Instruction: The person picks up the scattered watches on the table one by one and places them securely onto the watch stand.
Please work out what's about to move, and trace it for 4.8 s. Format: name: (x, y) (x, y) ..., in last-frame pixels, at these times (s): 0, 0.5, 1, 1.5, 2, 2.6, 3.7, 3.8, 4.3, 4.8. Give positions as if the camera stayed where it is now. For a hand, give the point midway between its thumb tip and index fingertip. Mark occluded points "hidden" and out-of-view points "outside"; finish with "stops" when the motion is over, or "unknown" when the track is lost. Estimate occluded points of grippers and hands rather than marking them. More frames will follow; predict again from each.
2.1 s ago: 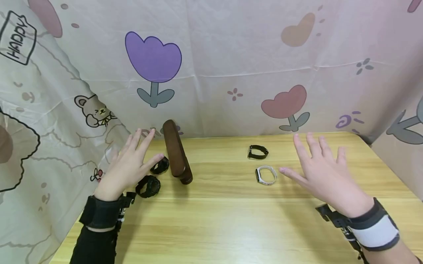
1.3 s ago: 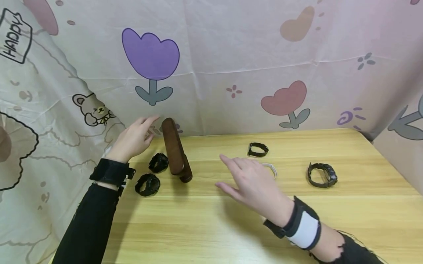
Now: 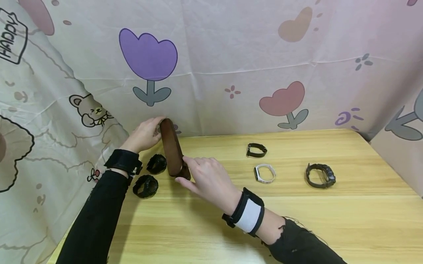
dark wooden T-shaped watch stand: (173, 150) (174, 150) (179, 150) (190, 149) (201, 148) (210, 149) (222, 151) stops
left hand: (163, 125) (164, 125) (166, 126) (172, 127) (176, 130) (177, 137) (184, 155) stops
right hand: (180, 170) (181, 171) (190, 169) (209, 167) (231, 162) (245, 157) (262, 147) stops

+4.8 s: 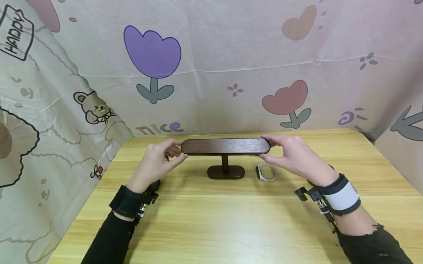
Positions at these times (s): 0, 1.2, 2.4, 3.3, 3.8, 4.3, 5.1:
white fitness band: (266, 172) (266, 172) (264, 172) (265, 169) (269, 163) (273, 157) (276, 152)
left hand: (186, 153) (209, 174) (233, 203) (232, 202) (230, 199) (227, 196) (223, 188)
right hand: (265, 147) (262, 173) (264, 176) (266, 172) (272, 165) (275, 161) (278, 157)

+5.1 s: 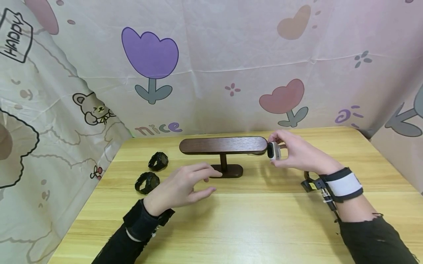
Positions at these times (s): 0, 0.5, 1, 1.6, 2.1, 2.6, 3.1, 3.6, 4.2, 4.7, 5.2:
white fitness band: (273, 150) (275, 148) (276, 145) (275, 143) (270, 143) (262, 145) (254, 145) (247, 145) (246, 145) (241, 146) (236, 146)
left hand: (221, 185) (209, 172) (195, 157) (187, 149) stops
right hand: (275, 155) (277, 151) (279, 148) (278, 146) (273, 147) (264, 148) (257, 147) (251, 149) (250, 149) (245, 149) (238, 150)

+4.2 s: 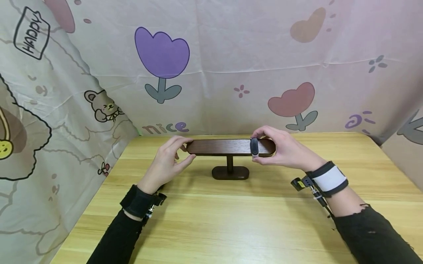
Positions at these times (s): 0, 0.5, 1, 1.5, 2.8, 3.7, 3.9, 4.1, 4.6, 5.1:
white fitness band: (254, 147) (250, 148) (244, 148) (238, 148) stops
left hand: (196, 149) (196, 149) (196, 149) (196, 149) (195, 149) (194, 148) (195, 149) (196, 149) (203, 156) (217, 168)
right hand: (258, 151) (253, 151) (246, 152) (240, 152) (239, 150) (255, 142) (264, 138) (270, 134) (279, 130) (278, 131)

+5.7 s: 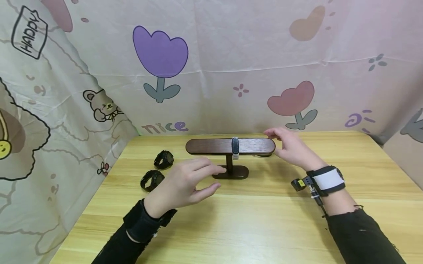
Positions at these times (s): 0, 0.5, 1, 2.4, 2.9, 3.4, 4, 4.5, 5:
black round-faced watch with slim strap: (264, 155) hidden hidden hidden hidden hidden (276, 144) (275, 141) (277, 138)
left hand: (225, 181) (230, 189) (235, 197) (235, 199) stops
right hand: (275, 142) (265, 148) (261, 148) (258, 151) (258, 151) (262, 152) (270, 148) (275, 143) (279, 139)

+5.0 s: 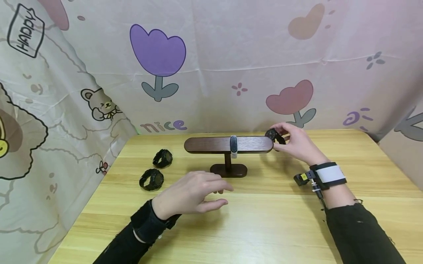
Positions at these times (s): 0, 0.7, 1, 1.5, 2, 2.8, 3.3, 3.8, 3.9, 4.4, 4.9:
black round-faced watch with slim strap: (275, 136) (279, 133) (280, 132) (283, 133) (284, 135) (278, 136) (272, 138) (270, 139) (270, 139) (267, 141) (266, 144)
left hand: (232, 200) (228, 192) (222, 185) (209, 172) (200, 161) (187, 144) (189, 146) unknown
right hand: (277, 137) (279, 134) (279, 133) (283, 133) (286, 135) (281, 138) (276, 140) (273, 141) (273, 142) (270, 144) (269, 147)

